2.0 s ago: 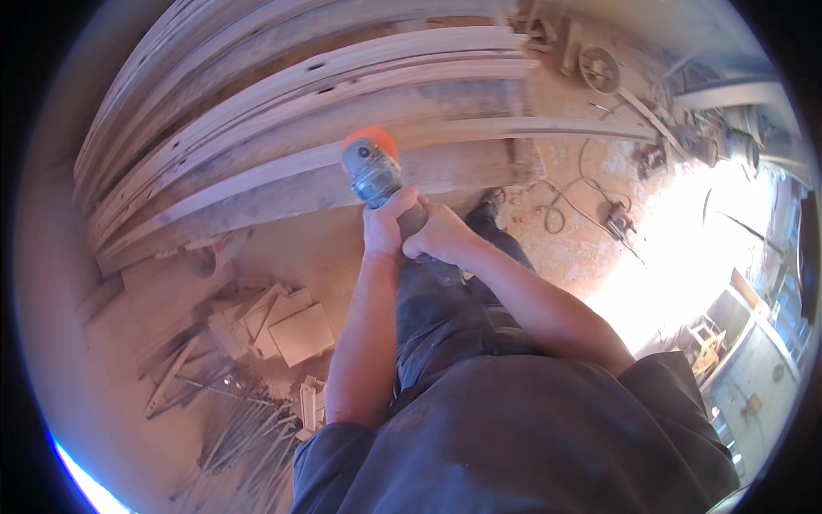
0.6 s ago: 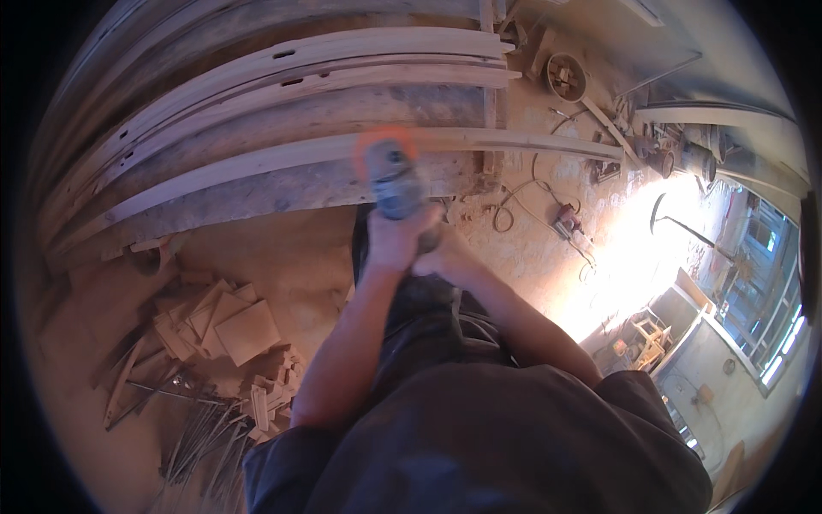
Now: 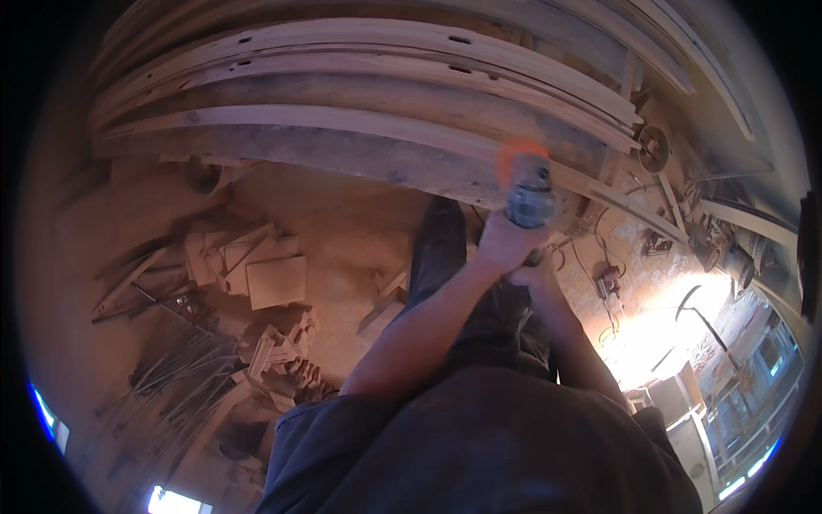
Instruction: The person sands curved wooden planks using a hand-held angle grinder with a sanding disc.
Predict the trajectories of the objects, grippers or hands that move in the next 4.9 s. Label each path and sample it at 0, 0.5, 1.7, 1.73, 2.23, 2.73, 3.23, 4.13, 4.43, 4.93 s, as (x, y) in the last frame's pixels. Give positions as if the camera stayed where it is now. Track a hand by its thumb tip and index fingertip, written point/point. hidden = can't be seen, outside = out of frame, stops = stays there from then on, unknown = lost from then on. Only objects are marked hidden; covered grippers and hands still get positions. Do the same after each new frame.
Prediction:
angle grinder with orange sanding disc: (529, 208) (359, 164) (650, 283) (651, 283) (598, 259) (466, 185) (550, 217) (603, 231) (611, 238) (615, 240)
long grooved wooden plank: (379, 123) (379, 123) (523, 159) (511, 155) (403, 115) (414, 119) stops
black grinder power cord: hidden hidden (582, 358) (581, 358) (536, 249) (535, 232) hidden hidden hidden (587, 342)
left hand: (550, 231)/(539, 223) (378, 158)/(385, 161) (567, 193)/(582, 171) (549, 180)/(569, 158) (380, 127)/(375, 98) (493, 192)/(493, 190) (573, 239)/(567, 231) (620, 259)/(614, 249) (622, 265)/(617, 255) (633, 261)/(622, 249)
right hand: (509, 275)/(507, 256) (373, 221)/(372, 192) (631, 306)/(624, 297) (632, 306)/(625, 298) (576, 301)/(572, 288) (469, 246)/(466, 224) (543, 277)/(543, 258) (586, 287)/(583, 269) (596, 290)/(591, 276) (594, 284)/(591, 271)

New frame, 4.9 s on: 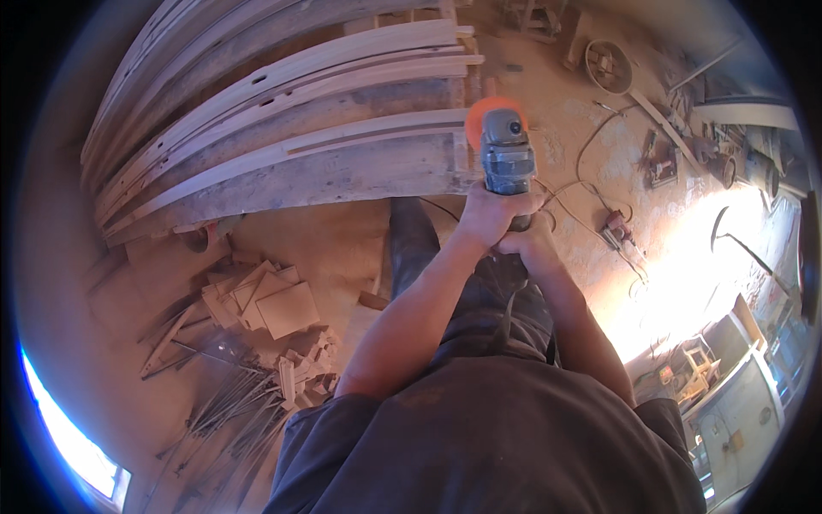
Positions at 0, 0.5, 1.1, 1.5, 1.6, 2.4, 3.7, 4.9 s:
angle grinder with orange sanding disc: (509, 180) (325, 189) (229, 282) (264, 354) (263, 362) (203, 340) (141, 240) (152, 236)
long grooved wooden plank: (283, 150) (283, 150) (283, 150) (271, 122) (280, 118) (268, 106) (383, 88) (383, 88)
black grinder power cord: (505, 315) (413, 272) (307, 221) (302, 226) (293, 229) (253, 237) hidden (308, 284)
left hand: (538, 197)/(526, 187) (346, 187)/(345, 189) (227, 274)/(233, 268) (251, 347)/(255, 343) (252, 356)/(255, 352) (199, 334)/(204, 331) (142, 236)/(146, 235) (156, 234)/(160, 225)
right hand: (498, 241)/(496, 228) (342, 241)/(341, 227) (294, 207)/(288, 163) (412, 115)/(402, 93) (417, 110)/(410, 87) (236, 162)/(219, 141) (145, 262)/(150, 244) (321, 329)/(326, 321)

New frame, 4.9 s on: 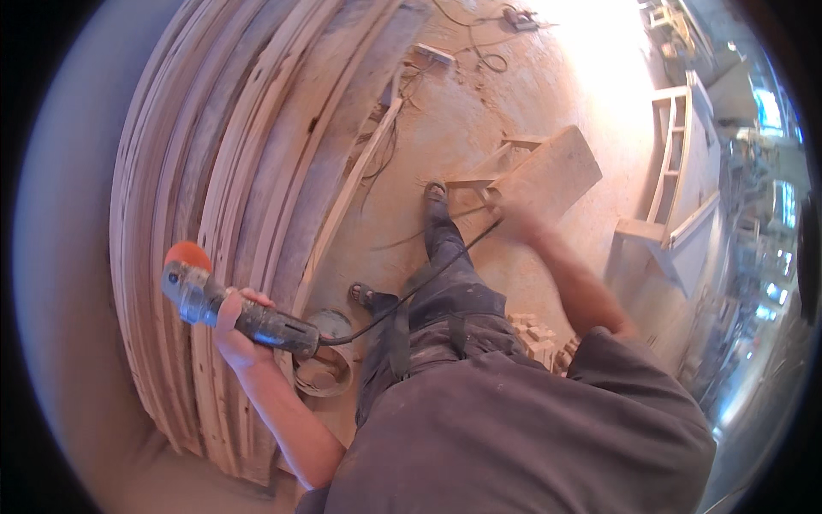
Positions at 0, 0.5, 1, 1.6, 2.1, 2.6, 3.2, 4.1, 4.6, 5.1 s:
angle grinder with orange sanding disc: (234, 311) (214, 295) (282, 100) (461, 10) (410, 15) (390, 42) (405, 36) outside (359, 91) (388, 35)
black grinder power cord: (443, 267) (501, 238) (517, 211) (491, 98) (484, 107) stops
left hand: (234, 293)/(235, 290) (217, 270)/(215, 268) (333, 94)/(316, 103) (480, 17)/(472, 19) (428, 21)/(417, 22) (407, 49)/(395, 50) (420, 40)/(414, 43) outside (373, 78)/(379, 85) (411, 20)/(413, 29)
right hand: (495, 225)/(489, 216) (619, 188)/(613, 178) (599, 205)/(581, 198) (510, 100)/(503, 103) (406, 79)/(405, 84) (411, 65)/(412, 75) (414, 52)/(409, 59) (516, 12)/(502, 11) (408, 102)/(390, 101) (440, 49)/(424, 51)

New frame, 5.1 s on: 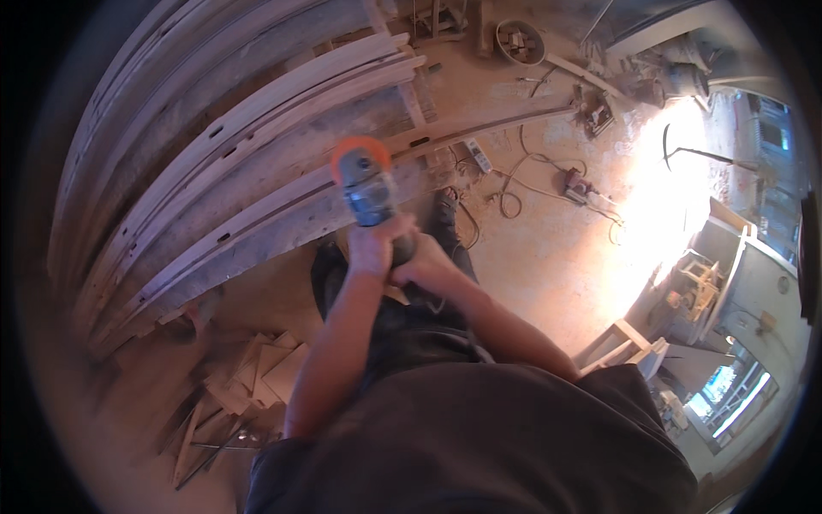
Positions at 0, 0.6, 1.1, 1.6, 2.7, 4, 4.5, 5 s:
angle grinder with orange sanding disc: (375, 208) (496, 165) (552, 143) (575, 149) (453, 169) (586, 153) (379, 196) (293, 252)
black grinder power cord: (471, 229) hidden hidden hidden hidden (548, 266) (463, 220) (463, 220)
left hand: (405, 217)/(404, 218) (522, 178)/(516, 182) (577, 161)/(566, 163) (593, 163)/(579, 165) (483, 178)/(481, 184) (611, 164)/(595, 164) (407, 202)/(405, 205) (317, 249)/(325, 246)
right hand: (391, 275)/(392, 246) (510, 233)/(501, 212) (554, 209)/(547, 188) (572, 205)/(561, 190) (479, 240)/(464, 206) (584, 203)/(570, 194) (409, 267)/(405, 240) (334, 305)/(325, 267)

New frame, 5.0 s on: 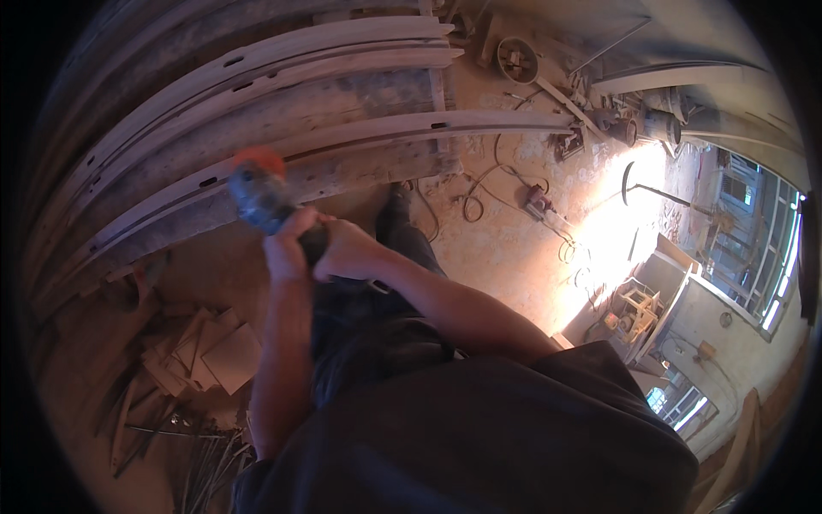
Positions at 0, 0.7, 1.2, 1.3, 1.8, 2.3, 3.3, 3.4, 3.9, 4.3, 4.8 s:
angle grinder with orange sanding disc: (280, 212) (476, 172) (186, 240) (193, 243) (216, 234) (428, 189) (103, 281) (118, 275) (119, 281) (215, 240) (180, 237)
black grinder power cord: (432, 216) (363, 255) (425, 226) stops
left hand: (307, 213)/(315, 211) (498, 180)/(482, 183) (192, 226)/(204, 226) (199, 232)/(211, 232) (232, 235)/(241, 236) (449, 206)/(435, 211) (101, 269)/(108, 268) (122, 268)/(130, 266) (123, 274)/(130, 271) (229, 256)/(233, 253) (189, 255)/(195, 253)
right hand: (318, 276)/(309, 234) (475, 233)/(464, 216) (224, 280)/(219, 250) (229, 289)/(224, 258) (252, 298)/(248, 262) (418, 262)/(409, 240) (118, 315)/(117, 284) (142, 316)/(145, 289) (142, 320)/(147, 283) (224, 314)/(231, 282) (194, 307)/(196, 290)

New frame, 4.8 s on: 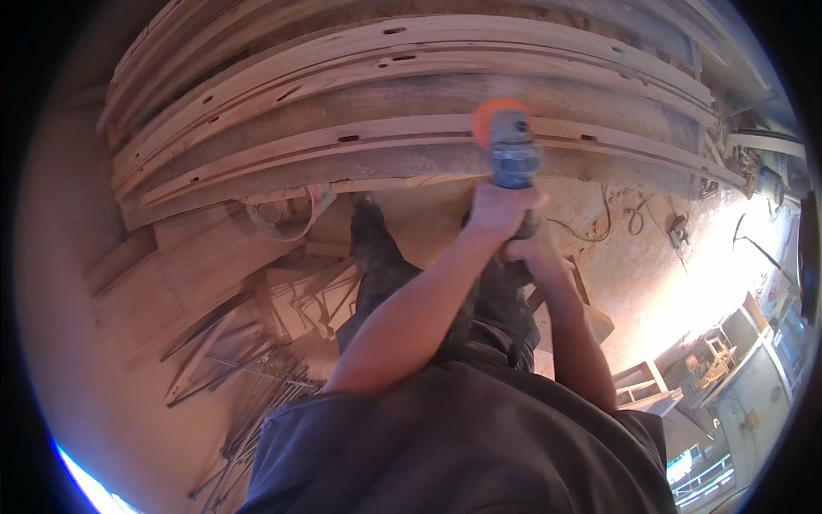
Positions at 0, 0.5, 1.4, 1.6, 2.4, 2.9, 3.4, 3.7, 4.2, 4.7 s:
angle grinder with orange sanding disc: (514, 173) (248, 200) (375, 188) (480, 188) (316, 198) (311, 202) (537, 208) (614, 220) (496, 194) (303, 200)
long grooved wooden plank: (469, 126) (469, 126) (469, 126) (469, 126) (469, 126) (469, 126) (469, 126) (485, 126) (464, 127) (464, 127)
black grinder power cord: (581, 235) (581, 235) (581, 235) (581, 235) (581, 235) (581, 235) (448, 288) (494, 266) (426, 299) (385, 232)
left hand: (540, 196)/(529, 196) (259, 190)/(268, 190) (408, 204)/(409, 203) (497, 210)/(487, 206) (327, 213)/(333, 214) (337, 217)/(340, 217) (346, 171)/(331, 134) (302, 158)/(305, 125) (452, 209)/(441, 188) (316, 212)/(322, 213)
right hand: (507, 251)/(505, 233) (270, 248)/(285, 202) (390, 260)/(402, 228) (455, 263)/(457, 248) (319, 271)/(329, 245) (317, 269)/(325, 246) (507, 250)/(502, 237) (587, 244)/(584, 228) (468, 252)/(467, 234) (316, 268)/(325, 246)

